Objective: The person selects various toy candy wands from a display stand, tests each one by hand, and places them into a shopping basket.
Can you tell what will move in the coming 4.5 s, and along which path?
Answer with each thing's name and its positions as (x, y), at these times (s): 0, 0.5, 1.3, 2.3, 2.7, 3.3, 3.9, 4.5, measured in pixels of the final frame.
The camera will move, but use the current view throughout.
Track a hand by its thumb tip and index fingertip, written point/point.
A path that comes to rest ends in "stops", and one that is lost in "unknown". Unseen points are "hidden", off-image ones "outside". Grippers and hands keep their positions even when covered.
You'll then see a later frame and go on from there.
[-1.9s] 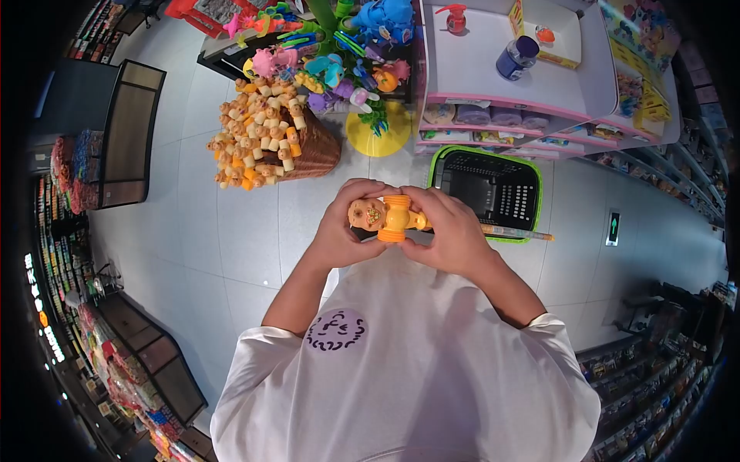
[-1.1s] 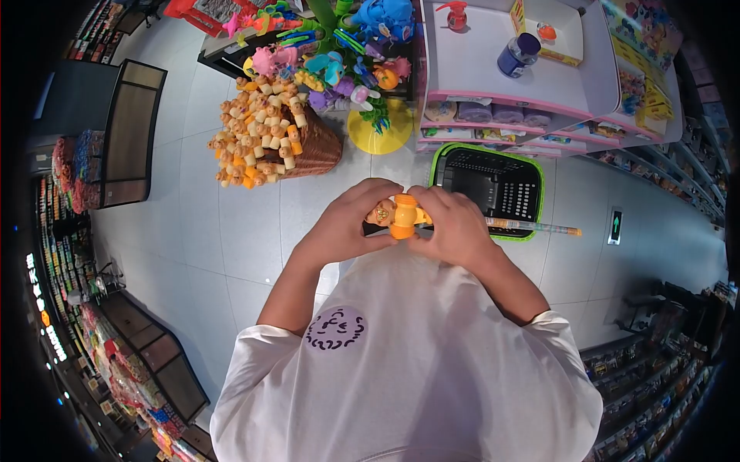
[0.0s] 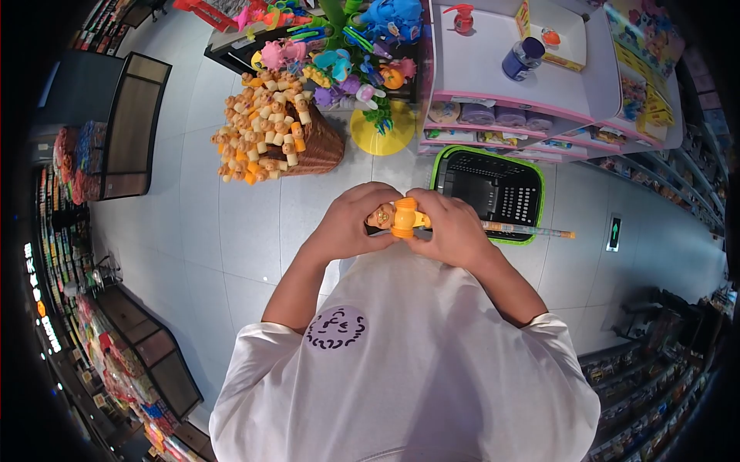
orange toy hammer candy wand: (405, 218) (409, 208) (416, 200) (410, 198) (410, 196) (426, 197) (488, 178) (459, 209)
left hand: (393, 236)/(399, 199) (393, 235)/(399, 189) (396, 211)/(396, 175) (399, 211)/(401, 179) (404, 210)/(406, 181) (416, 220)/(421, 189) (373, 209)/(375, 207) (340, 231)/(340, 232)
right hand: (413, 238)/(415, 196) (419, 233)/(422, 179) (430, 211)/(433, 164) (426, 208)/(429, 163) (429, 208)/(428, 167) (424, 215)/(431, 183) (481, 183)/(491, 171) (457, 218)/(459, 208)

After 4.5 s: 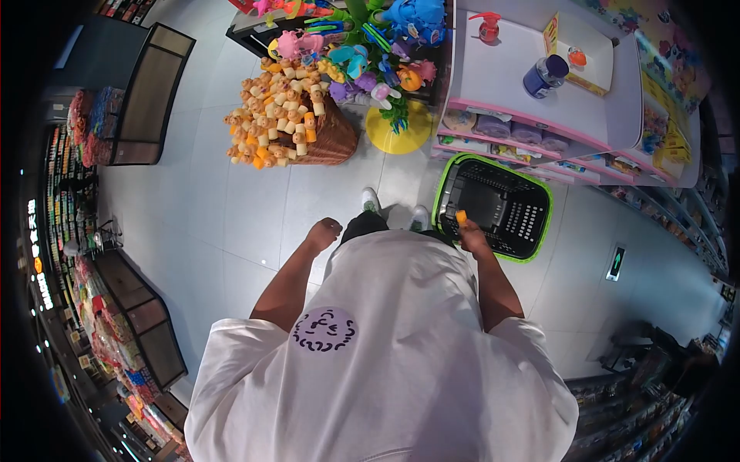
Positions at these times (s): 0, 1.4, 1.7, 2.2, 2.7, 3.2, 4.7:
orange toy hammer candy wand: (462, 219) (433, 185) stops
turquoise extendable animal grabber candy wand: (349, 58) (349, 58) (349, 58) (349, 58) (349, 58) (352, 63) (250, 107)
left hand: (339, 227)/(339, 228) (332, 216)/(333, 216) (315, 208)/(317, 208) (305, 185)/(307, 185) (302, 187)/(304, 188) (297, 165)/(301, 166) (256, 135)/(259, 107)
right hand: (459, 229)/(463, 218) (452, 226)/(455, 223) (436, 219)/(439, 217) (362, 156)/(364, 150) (361, 83)/(370, 80) (356, 70)/(365, 68) (310, 86)/(287, 106)

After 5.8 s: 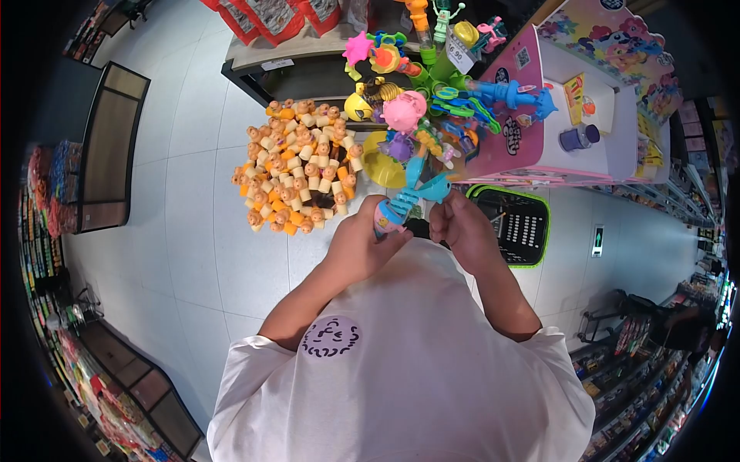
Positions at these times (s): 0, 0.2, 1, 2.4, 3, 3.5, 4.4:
turquoise extendable animal grabber candy wand: (405, 201) (406, 198) (389, 192) (437, 247) (510, 230) (543, 230) (537, 240)
left hand: (405, 237)/(388, 203) (407, 237)/(387, 202) (383, 219)/(396, 234) (426, 275)/(426, 237) (494, 242)/(490, 206) (533, 252)/(529, 214) (532, 268)/(521, 235)
right hand: (459, 195)/(437, 208) (460, 200)/(429, 201) (447, 211)/(422, 212) (451, 248)/(445, 206) (563, 269)/(569, 223) (586, 239)/(591, 218) (590, 230)/(575, 210)

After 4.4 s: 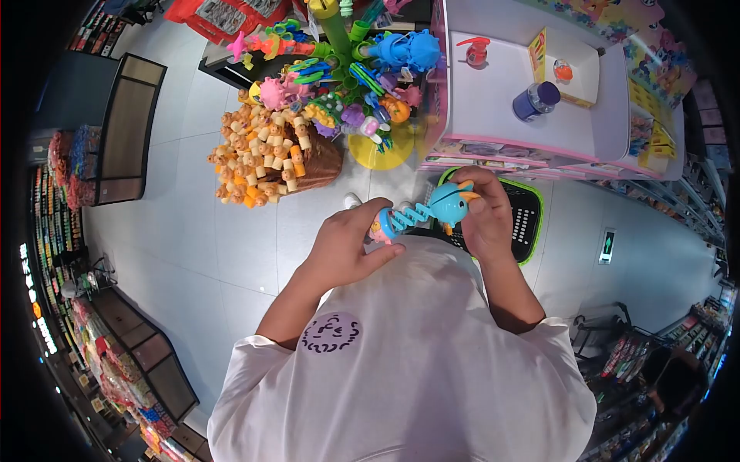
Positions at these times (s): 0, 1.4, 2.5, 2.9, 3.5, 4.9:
turquoise extendable animal grabber candy wand: (409, 216) (403, 224) (409, 214) (409, 211) (406, 207) (386, 197)
left hand: (398, 250)/(386, 208) (394, 251)/(378, 216) (405, 250)/(388, 203) (406, 248)/(389, 201) (408, 243)/(390, 198) (357, 193)/(402, 221)
right hand: (477, 205)/(462, 178) (458, 233)/(432, 187) (458, 209)/(434, 176) (454, 203)/(433, 176) (446, 200)/(427, 175) (421, 237)/(402, 190)

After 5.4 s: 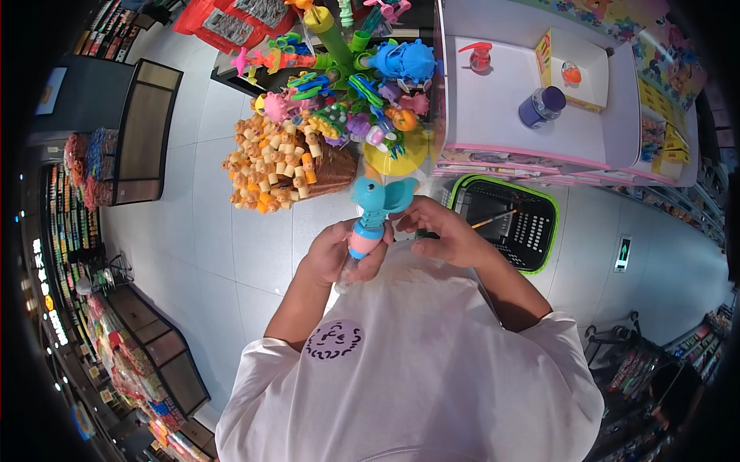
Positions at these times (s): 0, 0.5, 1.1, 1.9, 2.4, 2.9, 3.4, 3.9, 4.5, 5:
turquoise extendable animal grabber candy wand: (372, 218) (377, 201) (379, 193) (410, 206) (416, 223) (405, 225) (398, 223) (399, 210) (402, 224) (405, 232)
left hand: (340, 220)/(390, 241) (340, 215)/(388, 231) (370, 216)/(391, 216) (407, 236)/(393, 204) (410, 251)/(399, 220) (409, 253)/(397, 218) (396, 245)/(388, 214) (390, 235)/(377, 212) (390, 248)/(382, 221) (395, 255)/(387, 231)
right hand: (412, 251)/(397, 205) (413, 248)/(397, 203) (411, 245)/(395, 203) (419, 224)/(406, 202) (430, 221)/(420, 205) (411, 243)/(411, 200) (414, 243)/(419, 182) (421, 224)/(438, 171) (423, 227)/(420, 205) (419, 240)/(416, 213)

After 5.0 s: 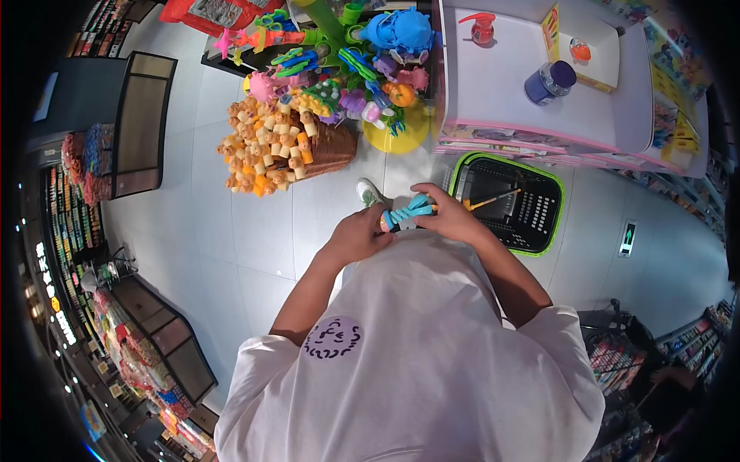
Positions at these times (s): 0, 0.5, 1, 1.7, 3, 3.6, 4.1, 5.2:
turquoise extendable animal grabber candy wand: (404, 214) (390, 215) (417, 199) (473, 204) hidden hidden (483, 186) hidden
left hand: (393, 238)/(385, 212) (390, 240)/(386, 209) (408, 201)/(407, 187) (448, 210)/(450, 203) (341, 239)/(340, 239) (327, 231)/(328, 232) (326, 196)/(327, 198) (321, 196)/(323, 198)
right hand: (419, 221)/(415, 193) (401, 216)/(399, 187) (436, 188)/(432, 189) (471, 207)/(470, 207) (446, 187)/(448, 189) (448, 190)/(452, 191) (426, 168)/(431, 169) (377, 119)/(375, 118)

